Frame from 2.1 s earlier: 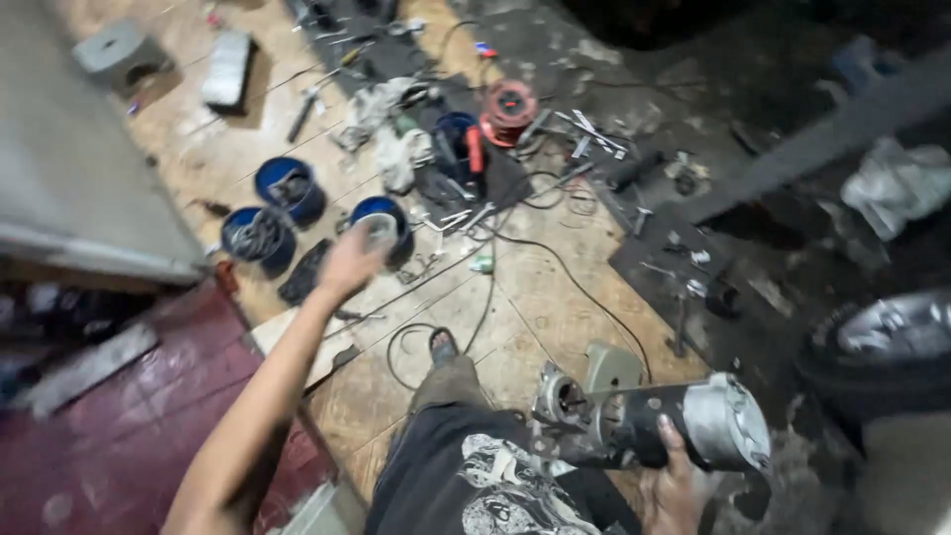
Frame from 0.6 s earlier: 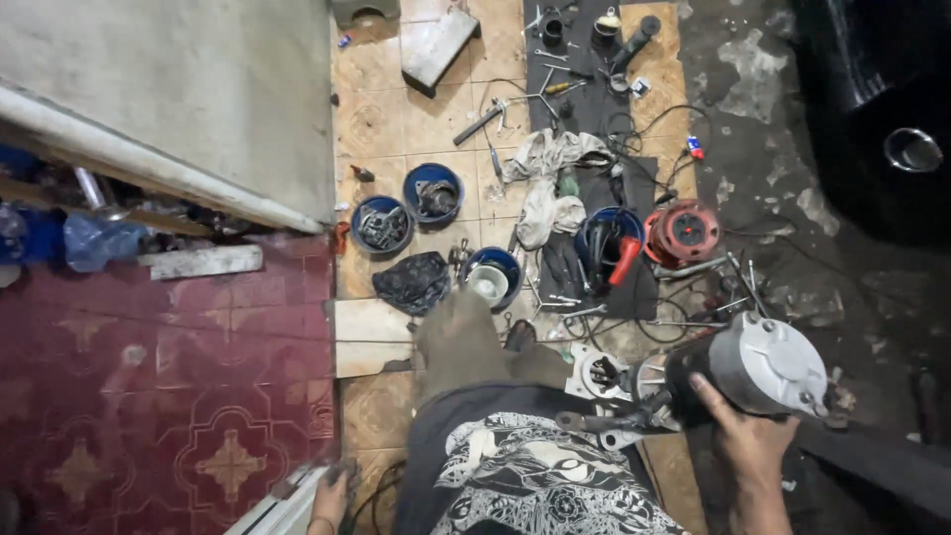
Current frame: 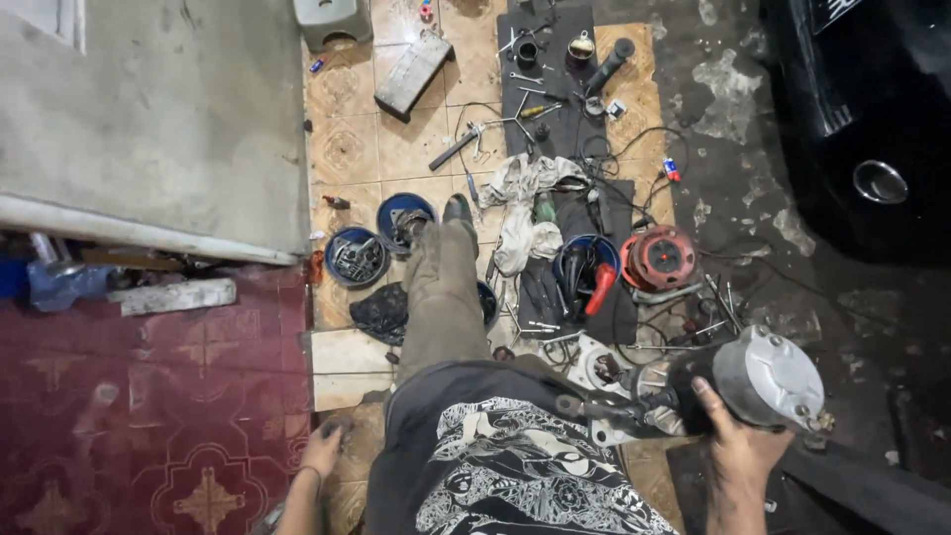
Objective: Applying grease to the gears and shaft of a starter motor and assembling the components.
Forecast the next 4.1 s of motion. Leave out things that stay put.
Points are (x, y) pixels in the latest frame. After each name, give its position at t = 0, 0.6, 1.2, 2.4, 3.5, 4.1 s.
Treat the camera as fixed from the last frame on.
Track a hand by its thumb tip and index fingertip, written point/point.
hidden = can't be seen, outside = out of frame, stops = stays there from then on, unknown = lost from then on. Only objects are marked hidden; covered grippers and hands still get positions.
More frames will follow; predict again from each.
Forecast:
starter motor with silver end cap: (713, 386) (676, 274) (579, 181) (515, 122) (500, 142) (481, 99)
left hand: (343, 424)/(350, 419) (325, 334)/(330, 328) (289, 338)/(290, 331) (292, 307)/(294, 304) (312, 318)/(315, 315) (304, 269)/(308, 269)
right hand: (704, 391)/(777, 371) (674, 285)/(714, 269) (577, 192)/(610, 163) (516, 129)/(543, 97) (509, 155)/(525, 118) (488, 108)/(502, 79)

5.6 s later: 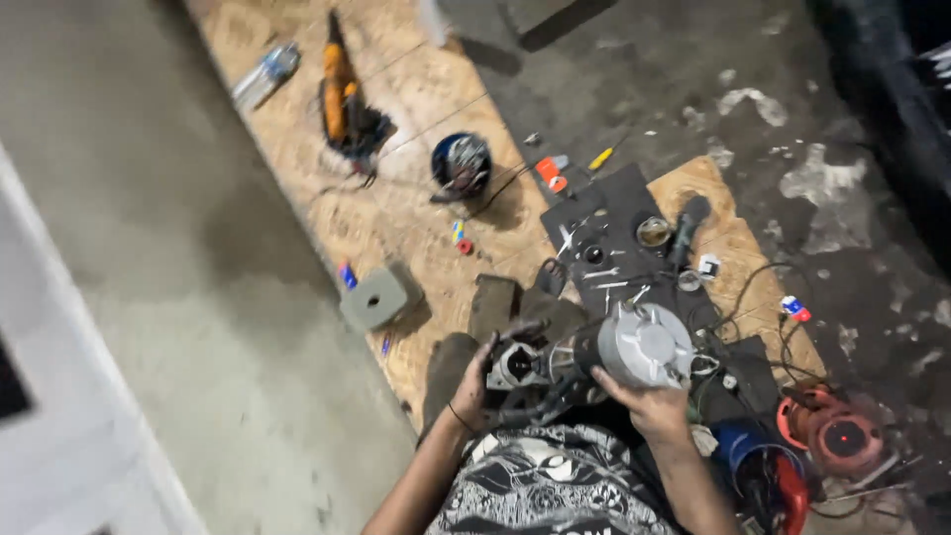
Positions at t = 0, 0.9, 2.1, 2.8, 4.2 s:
starter motor with silver end cap: (594, 357) (573, 359) (564, 233) (559, 232) (570, 223)
left hand: (490, 340)/(520, 341) (536, 276)/(543, 284) (559, 201)/(560, 204) (549, 204)/(555, 207) (559, 196)/(563, 199)
right hand: (652, 371)/(648, 332) (559, 381)/(601, 391) (555, 251)/(579, 250) (549, 260)/(575, 231) (627, 275)/(645, 272)

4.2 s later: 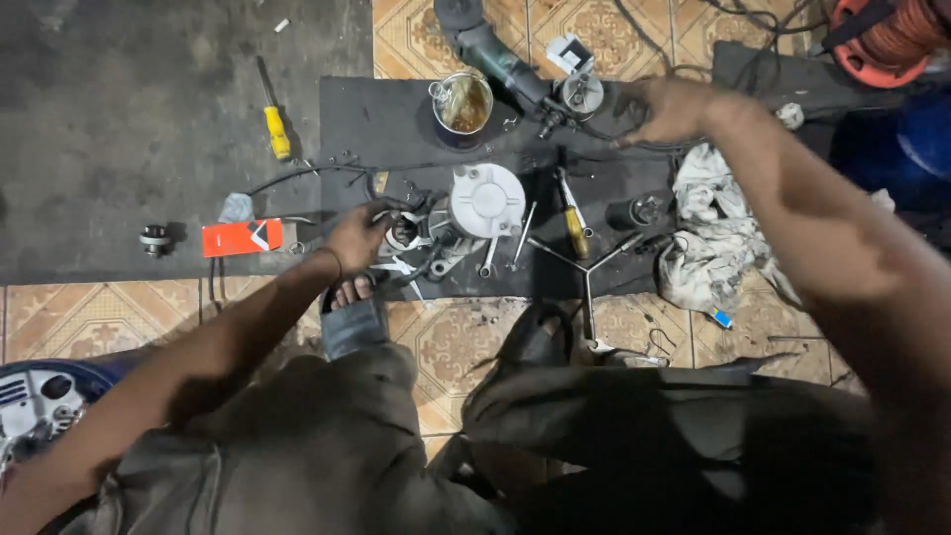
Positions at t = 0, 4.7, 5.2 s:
starter motor with silver end cap: (458, 220) (457, 181) (457, 181)
right hand: (624, 151)/(626, 110) outside outside

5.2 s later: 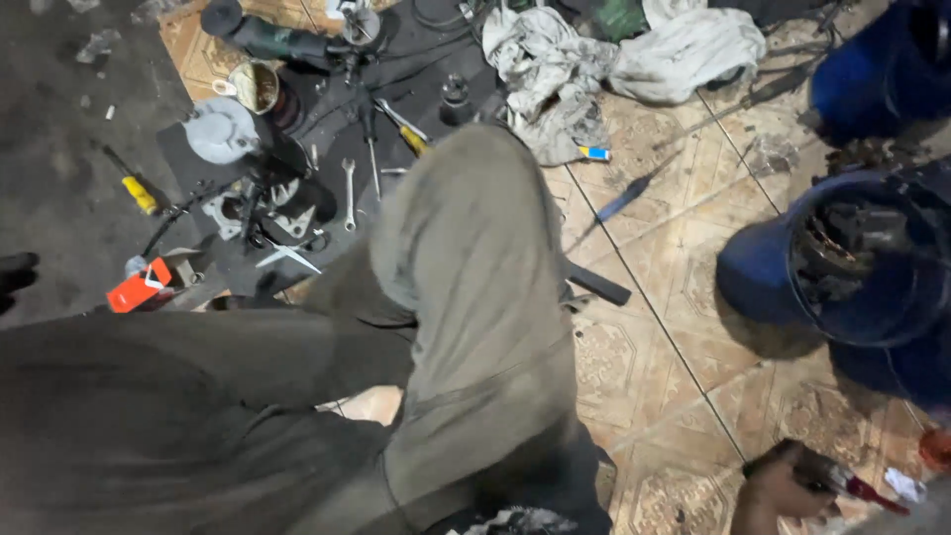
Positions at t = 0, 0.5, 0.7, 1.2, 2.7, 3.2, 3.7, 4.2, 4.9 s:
gray cylindrical solenoid body: (455, 100) (455, 100) (455, 100) (455, 100) (433, 73) (356, 154) (346, 227) (315, 215) (294, 204)
metal solenoid plunger with spring: hidden (493, 89) (493, 89) (493, 89) (493, 89) (493, 89) (534, 112) (525, 105) (341, 185)
oil bottle with red nozzle: (832, 479) (774, 372) (725, 288) (631, 257) (693, 242) (695, 225) stops
right hand: (810, 464)/(841, 496) (743, 352)/(747, 356) (679, 280)/(697, 274) (593, 268)/(607, 261) (673, 258)/(713, 256) (544, 100)/(555, 94) (531, 117)/(562, 104) (527, 111)/(535, 91) (377, 217)/(377, 171)

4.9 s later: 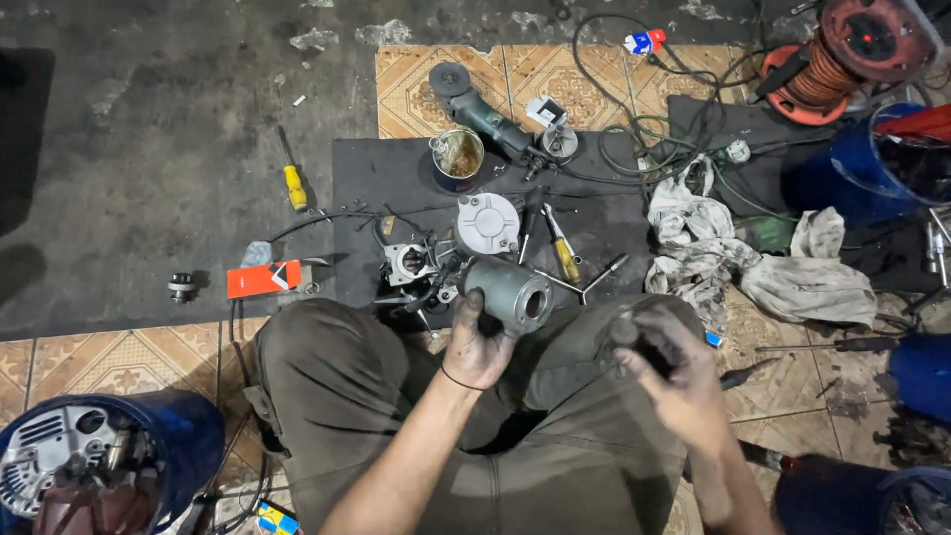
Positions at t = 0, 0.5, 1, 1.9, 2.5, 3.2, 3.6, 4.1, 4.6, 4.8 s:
gray cylindrical solenoid body: (507, 294) (501, 302) (488, 300) (476, 285) (492, 288) (525, 292) (565, 311) (612, 347) (621, 379) (600, 399)
metal solenoid plunger with spring: (632, 334) (621, 362) (627, 349) (616, 327) (613, 328) (662, 331) (668, 325) (716, 321) (732, 342) (673, 377)
left hand: (472, 300)/(496, 274) (462, 299)/(501, 274) (457, 298)/(497, 266) (457, 288)/(495, 269) (454, 274)/(505, 269) (508, 292)/(509, 270) (590, 335)/(554, 291) (633, 384)/(607, 328) (579, 416)/(609, 324) (572, 371)/(595, 307)
right hand: (619, 358)/(628, 319) (580, 390)/(586, 347) (571, 375)/(582, 324) (564, 356)/(582, 310) (558, 339)/(575, 305) (597, 336)/(619, 310) (629, 308)/(630, 307) (687, 305)/(640, 292) (644, 350)/(650, 315) (574, 382)/(601, 334)

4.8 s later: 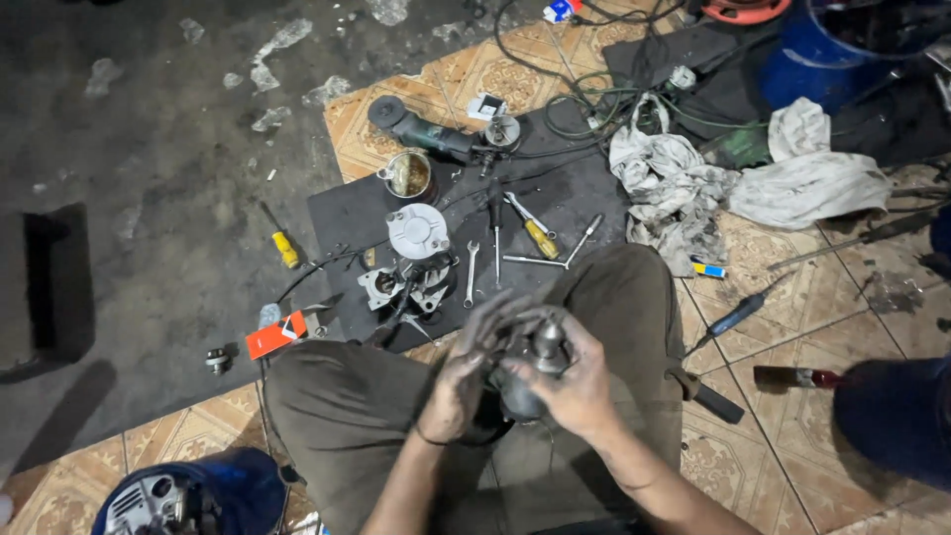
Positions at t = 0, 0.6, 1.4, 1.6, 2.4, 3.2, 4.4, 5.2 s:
gray cylindrical solenoid body: (530, 379) (487, 388) (481, 384) (503, 396) (507, 382) (454, 362) (423, 362) (427, 361)
metal solenoid plunger with spring: (548, 342) (485, 363) hidden hidden hidden (434, 331) (405, 332) (406, 329)
oil bottle with red nozzle: (795, 377) (795, 377) (795, 377) (795, 377) (797, 379) (706, 328) (484, 302) (489, 290)
left hand: (485, 359)/(510, 295) (470, 362)/(482, 349) (458, 365)/(492, 354) (458, 366)/(493, 352) (448, 347)/(478, 366) (416, 321)/(448, 327) (379, 318)/(416, 313) (380, 317)/(420, 316)
right hand: (505, 369)/(519, 318) (468, 401)/(471, 357) (466, 382)/(470, 325) (510, 380)/(504, 333) (770, 365)/(821, 378) (680, 362)/(704, 313) (511, 332)/(488, 276) (513, 316)/(501, 260)

